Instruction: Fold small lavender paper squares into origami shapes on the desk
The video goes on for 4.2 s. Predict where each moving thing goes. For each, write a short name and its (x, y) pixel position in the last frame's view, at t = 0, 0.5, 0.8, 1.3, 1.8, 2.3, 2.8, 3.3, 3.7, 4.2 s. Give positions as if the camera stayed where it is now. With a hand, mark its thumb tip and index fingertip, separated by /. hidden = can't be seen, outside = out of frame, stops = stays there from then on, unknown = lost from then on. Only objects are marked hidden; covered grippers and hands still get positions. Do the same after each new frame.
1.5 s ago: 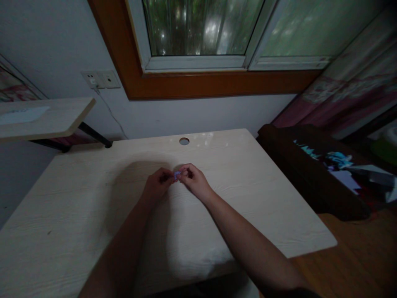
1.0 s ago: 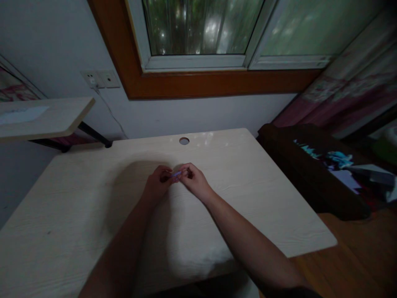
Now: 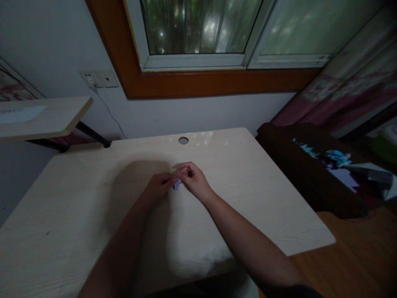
small folded lavender paper: (177, 183) (175, 181) (170, 172) (172, 176) stops
left hand: (177, 179)/(177, 187) (175, 177)/(174, 180) (171, 173)/(169, 175) (173, 176)/(170, 177) (171, 175)/(172, 176) (174, 176)/(174, 177) stops

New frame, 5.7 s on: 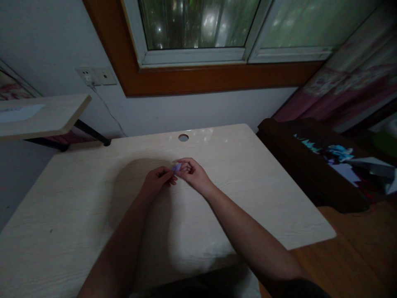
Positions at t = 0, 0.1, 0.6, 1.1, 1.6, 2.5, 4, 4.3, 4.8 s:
right hand: (178, 174)/(179, 163) (178, 174)/(179, 163) (177, 173)/(178, 163) (178, 173)/(180, 163) (178, 172)/(179, 161) (185, 162)/(183, 159) (179, 170)/(182, 159) (178, 171)/(181, 158) (176, 174)/(182, 163)

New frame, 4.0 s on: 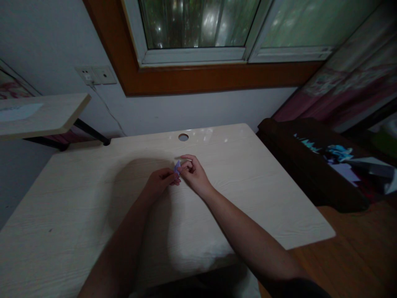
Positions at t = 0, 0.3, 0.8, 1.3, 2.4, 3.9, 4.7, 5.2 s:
left hand: (178, 174)/(178, 179) (179, 175)/(178, 179) (173, 171)/(173, 172) (171, 172)/(169, 175) (171, 170)/(172, 174) (174, 171)/(174, 175) (173, 171)/(171, 173) (172, 171)/(171, 173)
right hand: (179, 169)/(182, 158) (178, 170)/(181, 158) (176, 174)/(181, 163) (176, 174)/(182, 164) (178, 171)/(185, 162) (177, 172)/(176, 174) stops

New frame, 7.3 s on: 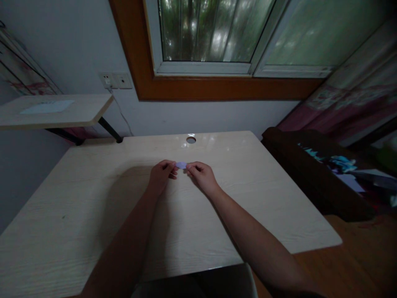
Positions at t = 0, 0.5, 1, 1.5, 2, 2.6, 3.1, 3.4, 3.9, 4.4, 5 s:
left hand: (177, 163)/(176, 167) (174, 162)/(175, 166) (181, 169)/(179, 173) (177, 166)/(175, 170) (180, 169)/(178, 174) (178, 167)/(179, 170) (176, 165)/(177, 169) (173, 162)/(174, 166) (167, 159)/(170, 160) (179, 166)/(178, 171) (181, 167)/(180, 173)

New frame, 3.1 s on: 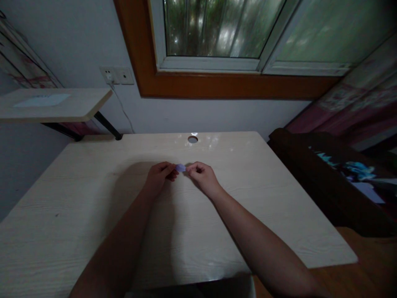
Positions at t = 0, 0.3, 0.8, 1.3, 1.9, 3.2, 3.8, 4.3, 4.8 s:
left hand: (175, 165)/(176, 170) (172, 162)/(173, 167) (166, 158)/(169, 160) (178, 167)/(177, 172) (180, 168)/(179, 174) (179, 170)/(179, 170) (180, 169)/(177, 161) (181, 168)/(179, 171) (179, 168)/(178, 168)
right hand: (188, 171)/(187, 171) (189, 170)/(188, 170) (189, 165)/(188, 167) (184, 172)/(182, 175) (184, 171)/(183, 175) (185, 168)/(180, 177) (185, 169)/(185, 169) stops

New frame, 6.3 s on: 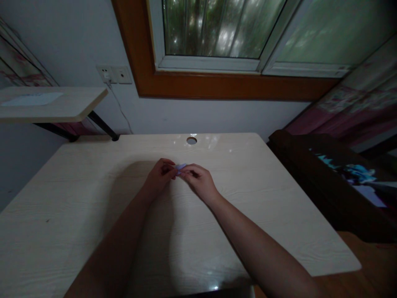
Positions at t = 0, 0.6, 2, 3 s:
left hand: (178, 170)/(173, 166) (178, 174)/(177, 172) (178, 172)/(179, 174) (181, 174)/(176, 170)

